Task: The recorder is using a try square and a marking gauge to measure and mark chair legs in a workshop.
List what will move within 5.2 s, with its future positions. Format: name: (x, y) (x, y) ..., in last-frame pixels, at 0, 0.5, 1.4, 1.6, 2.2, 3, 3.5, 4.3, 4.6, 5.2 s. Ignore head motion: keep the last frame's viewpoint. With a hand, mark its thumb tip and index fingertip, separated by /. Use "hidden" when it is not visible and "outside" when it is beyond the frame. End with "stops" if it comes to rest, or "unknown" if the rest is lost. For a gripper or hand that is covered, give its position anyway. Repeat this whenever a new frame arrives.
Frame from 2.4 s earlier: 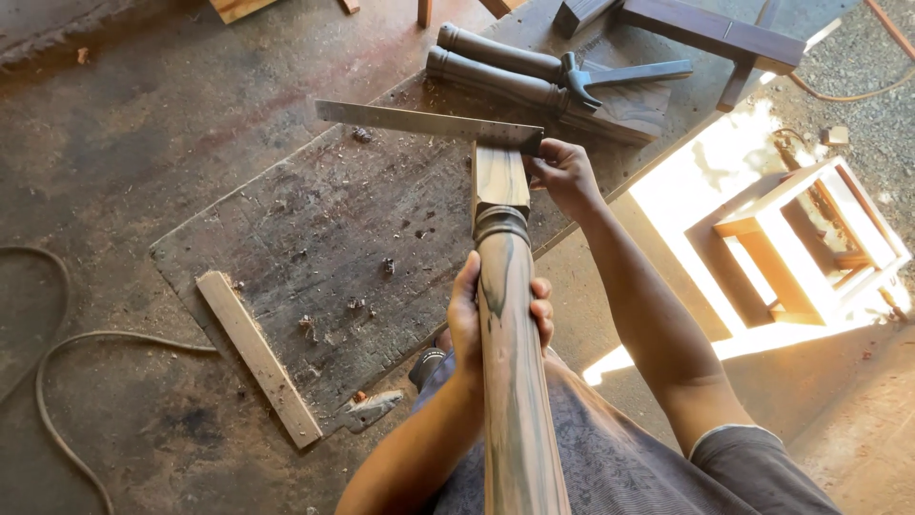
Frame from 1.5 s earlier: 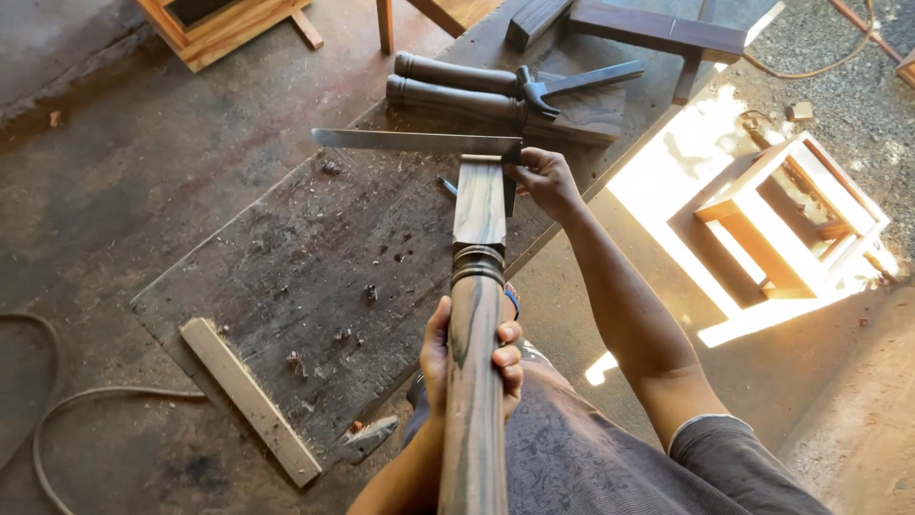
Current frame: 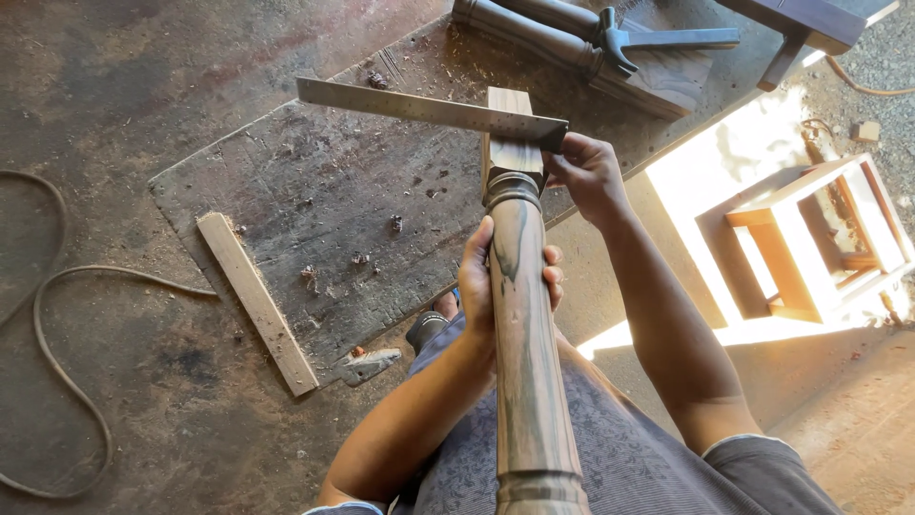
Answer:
turned wooden chair leg: (519, 272) (517, 269) (514, 247) (533, 233) (532, 226) (458, 232) (492, 250) (460, 246) (432, 242) (420, 256)
metal try square with dark handle: (457, 114) (447, 132) (529, 65) (563, 76) (584, 103) (555, 126) (551, 110) (541, 48) (585, 74) (572, 183)
left hand: (481, 221)/(536, 228) (475, 211)/(537, 223) (476, 189)/(535, 206) (488, 181)/(546, 193) (487, 175)/(542, 186) (435, 172)/(487, 184) (468, 190)/(516, 212) (477, 255)/(440, 194) (458, 262)/(415, 217) (438, 271)/(410, 242)
right hand: (544, 152)/(538, 149) (540, 172)/(534, 163) (582, 138)/(580, 137) (612, 147)/(611, 146) (629, 167)/(625, 164) (595, 186)/(592, 184) (598, 177)/(593, 174) (596, 130)/(592, 127) (624, 153)/(621, 150) (611, 229)/(608, 229)

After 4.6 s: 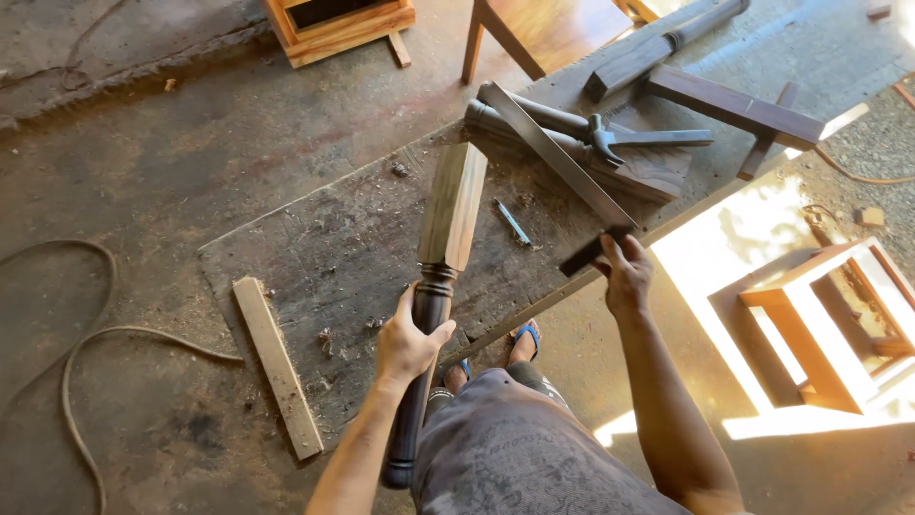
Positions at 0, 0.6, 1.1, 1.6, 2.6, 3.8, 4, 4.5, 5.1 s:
turned wooden chair leg: (432, 303) (420, 316) (419, 316) (414, 301) (416, 317) (489, 299) (492, 296) (478, 296) (475, 301)
metal try square with dark handle: (572, 172) (566, 263) (558, 268) (553, 281) (552, 265) (477, 210) (490, 188) (495, 169) (479, 174)
left hand: (454, 323)/(419, 280) (436, 332)/(413, 304) (435, 334)/(412, 308) (424, 349)/(392, 309) (430, 342)/(396, 297) (503, 319)/(493, 275) (504, 323)/(496, 276) (487, 307)/(473, 265) (478, 310)/(478, 282)
right hand: (608, 237)/(606, 234) (603, 307)/(600, 307) (594, 312)/(592, 313) (592, 322)/(590, 324) (586, 314)/(583, 313) (538, 244)/(532, 240) (545, 225)/(542, 223) (545, 207)/(542, 205) (536, 199)/(534, 197)

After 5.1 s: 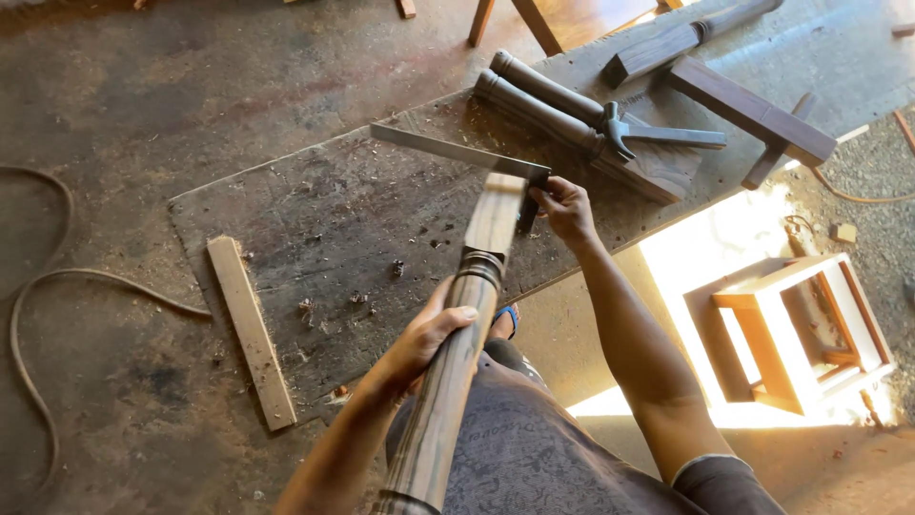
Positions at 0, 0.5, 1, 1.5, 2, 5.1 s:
turned wooden chair leg: (469, 308) (500, 304) (445, 283) (376, 260) (369, 293) (369, 293)
metal try square with dark handle: (476, 156) (496, 167) (422, 202) (497, 207) (516, 200) (505, 197)
left hand: (468, 312)/(469, 277) (506, 311)/(501, 272) (458, 265)/(447, 238) (401, 272)/(351, 267) (683, 480)/(698, 452) unknown
right hand: (534, 189)/(531, 187) (555, 196)/(550, 194) (499, 227)/(496, 222) (552, 249)/(551, 249) (567, 223)/(567, 230) (311, 503)/(304, 473)

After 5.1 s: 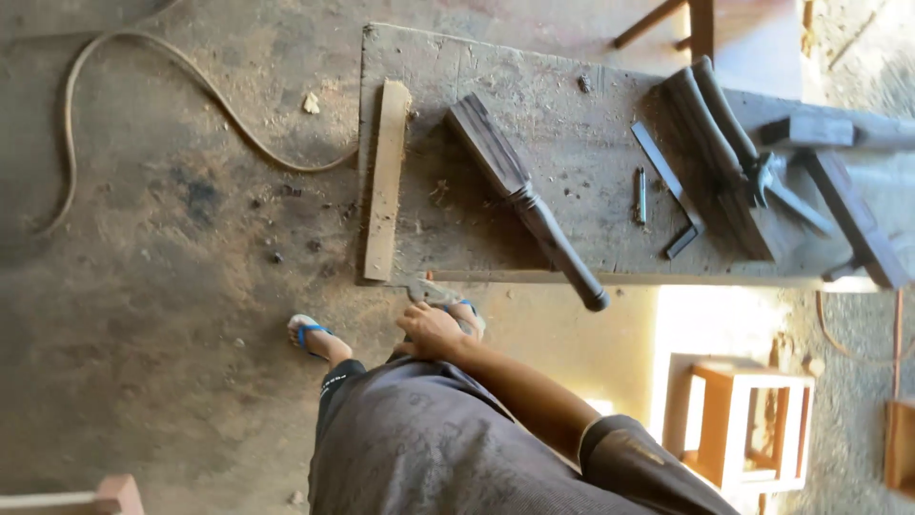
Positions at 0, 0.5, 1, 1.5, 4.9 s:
right hand: (399, 350)/(398, 323) (388, 326)/(402, 309) (548, 295)/(594, 268) (544, 317)/(554, 301) unknown

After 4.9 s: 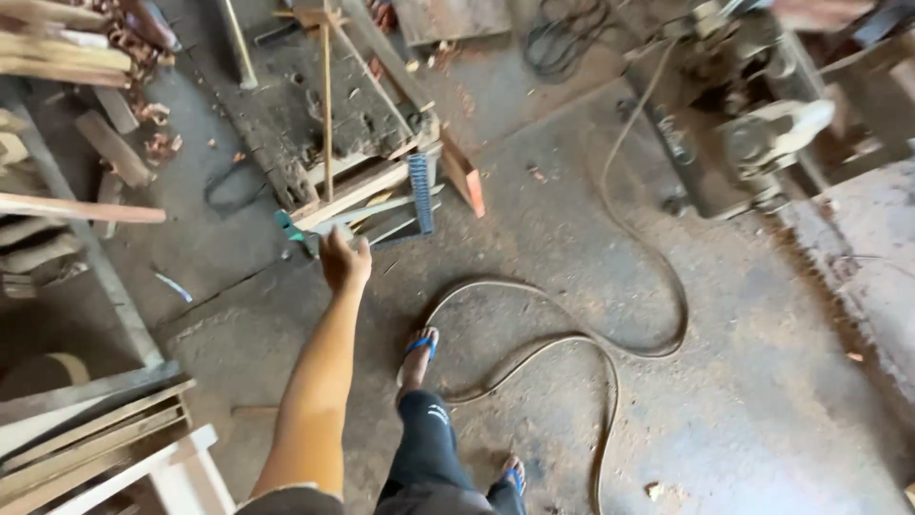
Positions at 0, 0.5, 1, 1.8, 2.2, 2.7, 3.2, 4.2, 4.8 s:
wooden marking gauge: (327, 89) (346, 39) (410, 84) outside outside outside outside outside outside
left hand: (363, 242)/(334, 225) (353, 142)/(329, 138) (416, 174)/(402, 184) outside outside outside outside outside outside

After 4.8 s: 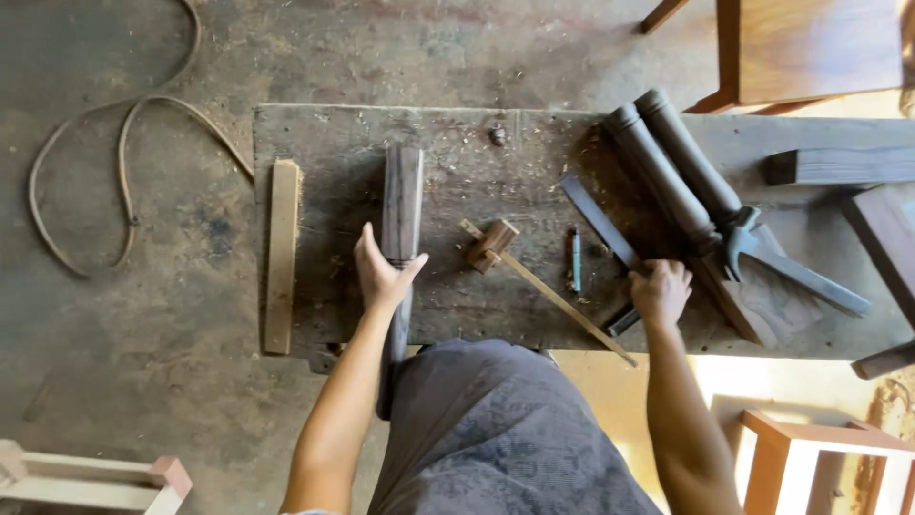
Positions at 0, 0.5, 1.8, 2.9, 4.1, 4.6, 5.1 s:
turned wooden chair leg: (399, 272) (408, 218) (409, 186) (400, 187) (378, 243) stops
metal try square with dark handle: (615, 240) (537, 218) (487, 216) (489, 209) (605, 271) (715, 275) (672, 257)
wooden marking gauge: (532, 279) (532, 279) (532, 279) (532, 279) (532, 279) (576, 154) (551, 278)
left hand: (421, 259)/(367, 227) (420, 238)/(380, 203) (419, 212)/(379, 179) (413, 208)/(377, 175) (481, 271)/(483, 268) (574, 172)/(574, 179) (587, 327)/(602, 315)
right hand: (631, 276)/(650, 262) (560, 218)/(582, 231) (491, 214)/(526, 225) (503, 212)/(526, 226) (613, 299)/(608, 312) (680, 314)/(666, 314) (660, 317)/(628, 327)

